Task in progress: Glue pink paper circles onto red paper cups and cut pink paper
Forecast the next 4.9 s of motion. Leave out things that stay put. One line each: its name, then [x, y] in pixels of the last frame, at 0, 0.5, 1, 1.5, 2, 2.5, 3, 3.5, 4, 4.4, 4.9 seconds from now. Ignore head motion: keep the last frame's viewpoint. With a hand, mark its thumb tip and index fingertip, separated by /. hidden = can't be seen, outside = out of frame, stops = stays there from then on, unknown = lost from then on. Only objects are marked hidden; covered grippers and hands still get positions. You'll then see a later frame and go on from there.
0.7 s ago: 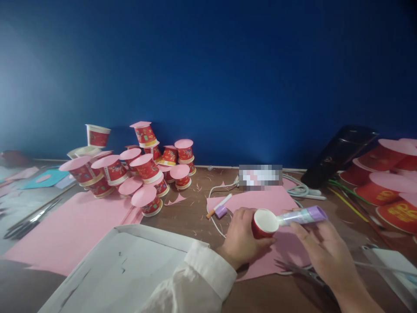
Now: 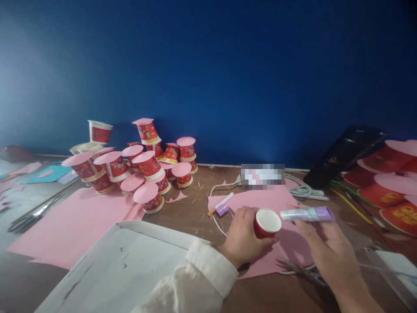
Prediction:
left hand: [276, 242]/[262, 213] [274, 238]/[262, 214] [276, 241]/[264, 211] [276, 241]/[263, 214] [278, 242]/[266, 214] [276, 242]/[262, 208] [281, 246]/[256, 198] [277, 240]/[256, 198] [275, 240]/[257, 200] stops

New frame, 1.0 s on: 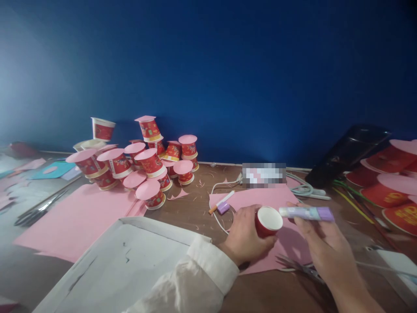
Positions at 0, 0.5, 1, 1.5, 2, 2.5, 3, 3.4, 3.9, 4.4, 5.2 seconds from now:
left hand: [277, 238]/[264, 209] [276, 238]/[264, 212] [278, 240]/[266, 212] [277, 240]/[263, 206] [281, 243]/[257, 196] [277, 237]/[256, 196] [276, 237]/[258, 198] [276, 238]/[260, 198] [276, 238]/[260, 199] [284, 246]/[259, 197] [271, 238]/[259, 197]
right hand: [293, 214]/[291, 204] [294, 214]/[292, 206] [294, 215]/[291, 204] [295, 215]/[290, 208] [298, 214]/[297, 203] [299, 213]/[295, 204] [298, 213]/[295, 201] [298, 214]/[295, 203] [295, 215]/[292, 207] [299, 211]/[291, 208] [301, 215]/[297, 212]

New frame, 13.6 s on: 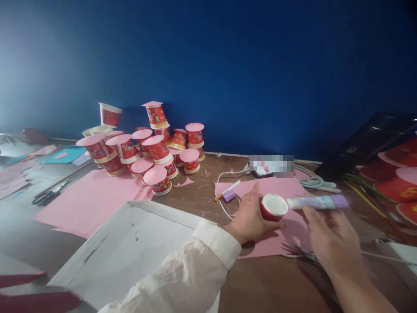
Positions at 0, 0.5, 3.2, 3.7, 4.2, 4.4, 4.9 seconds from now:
left hand: [289, 230]/[263, 184] [287, 229]/[264, 184] [283, 226]/[266, 189] [286, 225]/[264, 189] [283, 225]/[268, 198] stops
right hand: [302, 205]/[301, 199] [300, 201]/[299, 201] [310, 197]/[305, 205] unknown

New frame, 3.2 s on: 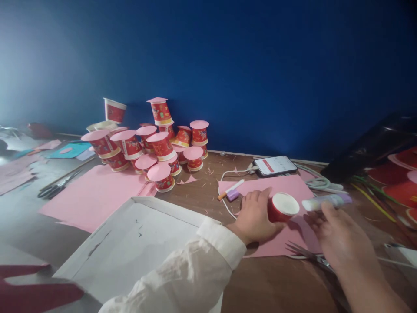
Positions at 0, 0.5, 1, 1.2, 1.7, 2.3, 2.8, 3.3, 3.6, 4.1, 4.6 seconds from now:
purple and white glue stick: [326, 202] [325, 202] [324, 202] [326, 201] [323, 201] [330, 203] [328, 202] [327, 202] [337, 204] [331, 206] [332, 203]
left hand: [288, 227]/[270, 189] [291, 226]/[269, 189] [288, 225]/[273, 198] [289, 225]/[273, 198] [288, 224]/[274, 199] [290, 229]/[271, 189] [287, 225]/[276, 194] [290, 225]/[280, 196] [290, 225]/[277, 191] [289, 226]/[277, 191] [291, 227]/[274, 186]

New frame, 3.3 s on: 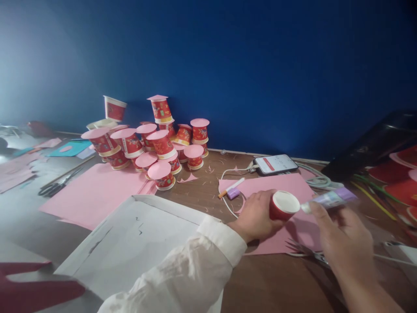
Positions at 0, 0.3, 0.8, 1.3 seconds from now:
purple and white glue stick: [328, 200] [338, 202] [332, 204] [333, 201]
left hand: [290, 223]/[281, 194] [290, 223]/[278, 190] [289, 224]/[278, 189] [292, 225]/[275, 184]
right hand: [310, 203]/[314, 209] [316, 200]/[321, 207] [312, 201]/[311, 198] [320, 199]/[319, 199]

